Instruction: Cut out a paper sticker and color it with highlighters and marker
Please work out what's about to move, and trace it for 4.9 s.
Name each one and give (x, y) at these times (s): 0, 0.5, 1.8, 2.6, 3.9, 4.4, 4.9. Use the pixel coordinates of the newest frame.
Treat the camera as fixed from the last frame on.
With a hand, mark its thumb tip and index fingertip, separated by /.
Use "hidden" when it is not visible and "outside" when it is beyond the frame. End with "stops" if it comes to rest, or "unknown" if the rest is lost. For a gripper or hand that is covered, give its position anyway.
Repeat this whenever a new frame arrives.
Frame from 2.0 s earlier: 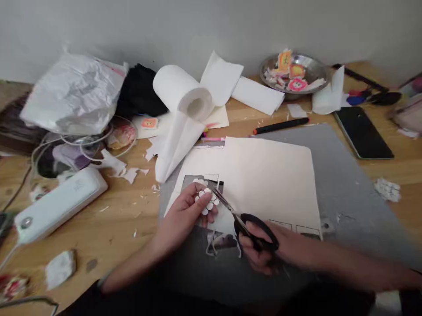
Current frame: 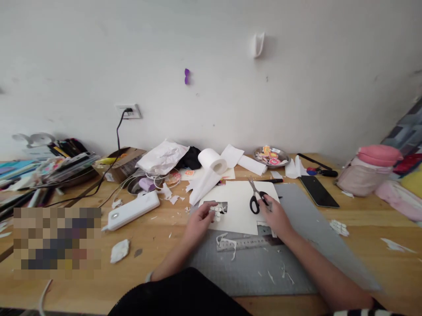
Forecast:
black-handled scissors: (256, 196) (253, 203) (288, 196) (255, 203) (252, 198) (250, 204) (254, 195)
small paper cutout with black cell pattern: (217, 211) (238, 229) (270, 205) (245, 224) (241, 216) stops
large white tissue sheet: (204, 183) (204, 183) (243, 213) (236, 202) (240, 204) stops
left hand: (214, 211)/(217, 206) (236, 228)/(230, 219) (229, 228)/(226, 227) (239, 213)/(231, 203) (236, 217)/(241, 215) (240, 218)/(243, 212) (238, 216)/(242, 212)
right hand: (258, 200)/(258, 198) (240, 223)/(245, 219) (275, 203)/(274, 194) (247, 219)/(250, 214) (242, 213)/(248, 207) (241, 218)/(247, 212) (244, 206)/(249, 205)

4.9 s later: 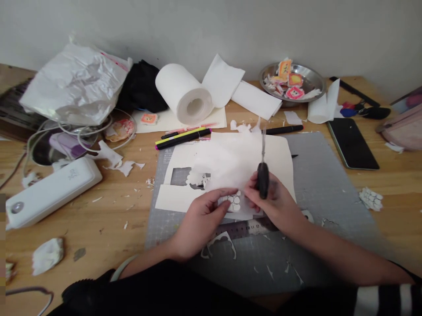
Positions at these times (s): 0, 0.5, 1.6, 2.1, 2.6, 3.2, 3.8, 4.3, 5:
black-handled scissors: (263, 169) (231, 221) (233, 227) (232, 229) (232, 230) (231, 227) (233, 226) (236, 224) (238, 218)
small paper cutout with black cell pattern: (231, 202) (201, 173) (209, 190) (211, 193) (211, 193) (209, 190) (214, 194) (218, 196) (218, 196)
large white tissue sheet: (233, 165) (204, 155) (215, 167) (218, 168) (217, 168) (211, 164) (215, 164) (221, 164) (223, 164)
left hand: (231, 202)/(238, 191) (198, 176)/(196, 163) (217, 190)/(212, 178) (220, 194)/(215, 179) (220, 195)/(215, 179) (219, 194)/(212, 176) (223, 198)/(218, 178) (226, 200)/(219, 180) (225, 202)/(223, 179)
right hand: (242, 191)/(251, 183) (241, 228)/(221, 247) (239, 247)/(225, 248) (245, 264)/(222, 265) (237, 264)/(229, 261) (217, 256)/(228, 265) (215, 249)/(229, 248) (220, 246)/(233, 247) (232, 224)/(240, 244)

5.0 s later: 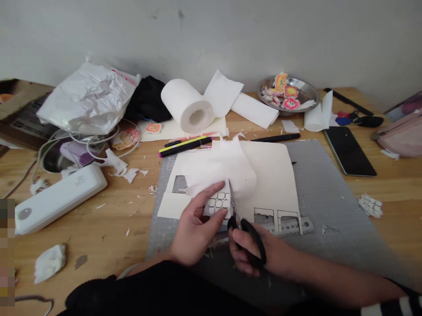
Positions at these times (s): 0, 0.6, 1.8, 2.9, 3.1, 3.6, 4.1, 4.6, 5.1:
black-handled scissors: (238, 224) (239, 220) (241, 236) (237, 238) (237, 237) (239, 238) (240, 239) (238, 235) (236, 231)
small paper cutout with black cell pattern: (219, 202) (210, 200) (205, 215) (205, 215) (205, 214) (207, 219) (211, 221) (213, 219) (210, 208)
large white tissue sheet: (223, 171) (223, 173) (236, 182) (240, 183) (240, 182) (249, 187) (251, 189) (253, 187) (251, 185)
left hand: (226, 208)/(223, 185) (216, 211)/(219, 179) (208, 231)/(221, 192) (208, 233)/(223, 191) (209, 232)/(222, 188) (206, 237)/(225, 188) (209, 239)/(229, 190) (215, 236)/(228, 190) (217, 219)/(213, 186)
right hand: (232, 229)/(240, 250) (242, 222)/(244, 245) (247, 232)/(249, 264) (237, 238)/(247, 263) (240, 240)/(247, 262) (243, 245)/(245, 265) (249, 240)/(243, 266) (246, 232)/(243, 263) (238, 235)/(242, 259)

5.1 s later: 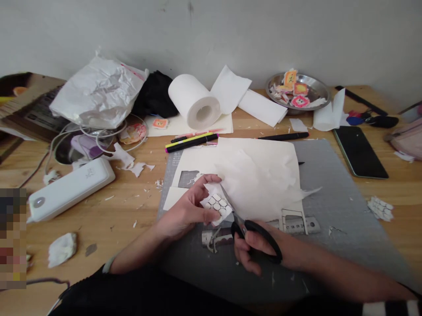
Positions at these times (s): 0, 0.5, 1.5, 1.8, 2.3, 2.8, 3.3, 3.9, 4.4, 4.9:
black-handled scissors: (243, 228) (245, 218) (241, 225) (243, 226) (243, 231) (241, 230) (246, 235) (244, 234) (245, 228) (246, 221)
small paper cutout with black cell pattern: (216, 205) (224, 199) (217, 208) (217, 207) (219, 210) (216, 209) (221, 216) (222, 218) (222, 218) (226, 206)
large white tissue sheet: (258, 183) (266, 179) (258, 180) (257, 179) (256, 180) (255, 180) (257, 183) (258, 182) (260, 182) (264, 181)
left hand: (223, 215)/(220, 183) (222, 192)/(227, 201) (227, 199)/(221, 216) (229, 198)/(218, 214) (230, 204)/(218, 220) (230, 204)/(214, 218) (234, 211)/(219, 224) (235, 215)/(220, 228) (236, 213)/(224, 226) (235, 208)/(231, 210)
right hand: (246, 232)/(247, 255) (245, 223)/(246, 247) (243, 235)/(238, 252) (252, 234)/(241, 249) (252, 241)/(246, 258) (243, 247)/(247, 256) (260, 253)/(248, 265) (239, 278)/(248, 258) (236, 252)/(248, 251) (241, 228)/(242, 243)

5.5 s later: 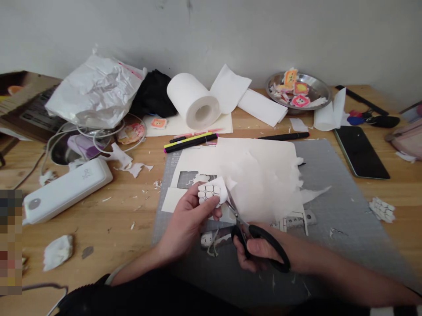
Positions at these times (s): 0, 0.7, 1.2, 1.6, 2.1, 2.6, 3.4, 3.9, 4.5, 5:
small paper cutout with black cell pattern: (209, 194) (204, 198) (209, 206) (205, 198) (207, 200) (209, 203) (207, 203) (209, 208) (213, 209) (217, 213)
left hand: (221, 196)/(215, 191) (219, 197)/(212, 201) (224, 203)/(214, 206) (221, 199)/(215, 199) (221, 197)/(216, 206) (223, 203)/(212, 214) (222, 201)/(216, 210) (223, 206)/(229, 196) (227, 208)/(229, 216) (232, 212)/(230, 220)
right hand: (244, 243)/(247, 261) (240, 247)/(247, 263) (243, 245)/(247, 257) (241, 237)/(246, 252) (243, 234)/(245, 254) (245, 239)/(247, 254) (240, 235)/(245, 250) (258, 240)/(248, 262) (257, 251)/(253, 261) (247, 273)/(250, 261)

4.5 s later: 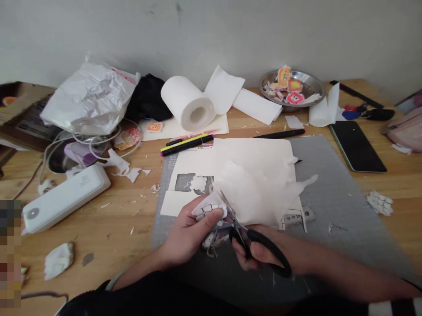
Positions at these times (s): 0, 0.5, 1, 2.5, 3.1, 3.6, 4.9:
black-handled scissors: (243, 234) (240, 235) (240, 231) (264, 203) (263, 202) (259, 207) (262, 205)
small paper cutout with black cell pattern: (210, 211) (214, 214) (214, 215) (230, 222) (231, 224) (221, 214) (226, 230)
large white tissue sheet: (257, 187) (257, 187) (258, 188) (261, 177) stops
small white tissue piece: hidden hidden hidden (225, 218) (226, 217) (212, 198) (213, 194)
left hand: (224, 209)/(226, 216) (228, 213)/(228, 221) (232, 215)/(227, 221) (240, 226)/(240, 234) (238, 226)/(237, 231) (218, 196)/(212, 207) (216, 192)/(208, 201)
right hand: (252, 251)/(250, 261) (243, 273)/(247, 261) (242, 250)/(249, 262) (237, 221)/(248, 214) (235, 220)/(246, 213) (235, 227)/(246, 220) (253, 220)/(245, 226)

